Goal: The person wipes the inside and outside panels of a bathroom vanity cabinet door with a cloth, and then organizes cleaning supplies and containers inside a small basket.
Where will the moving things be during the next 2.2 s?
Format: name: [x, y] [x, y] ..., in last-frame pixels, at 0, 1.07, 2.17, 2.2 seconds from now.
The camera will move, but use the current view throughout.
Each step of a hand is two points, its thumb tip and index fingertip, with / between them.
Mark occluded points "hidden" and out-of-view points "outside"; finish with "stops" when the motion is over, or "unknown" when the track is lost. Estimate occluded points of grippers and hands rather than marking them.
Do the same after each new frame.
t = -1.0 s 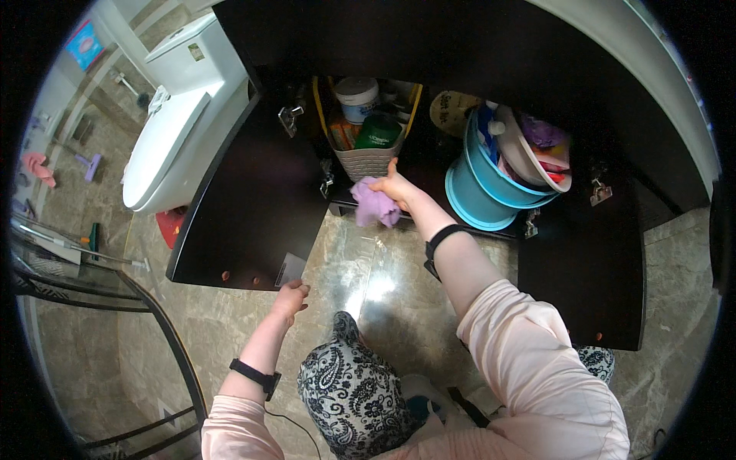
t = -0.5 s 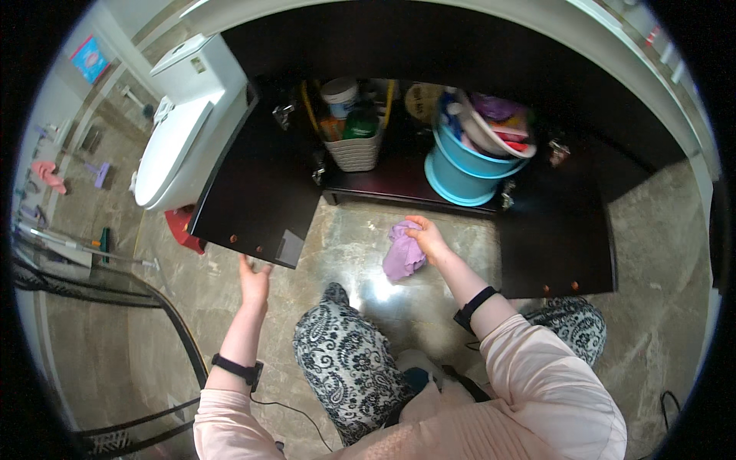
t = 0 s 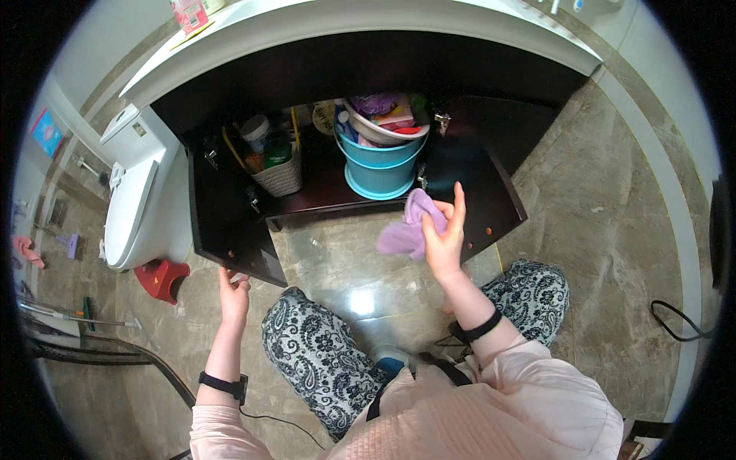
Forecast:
purple cloth: [412, 225] [412, 237] [385, 137] [394, 137]
dark cabinet door with brass handle: [232, 219] [241, 190] [255, 169] [257, 169]
dark cabinet door with brass handle: [477, 190] [405, 183] [375, 172] [376, 171]
left hand: [245, 284]/[227, 264] [285, 239]/[272, 206] [313, 205]/[297, 170] [312, 205]/[295, 170]
right hand: [425, 217]/[458, 188] [442, 216]/[451, 189] [362, 156]/[348, 144] [365, 157]/[355, 144]

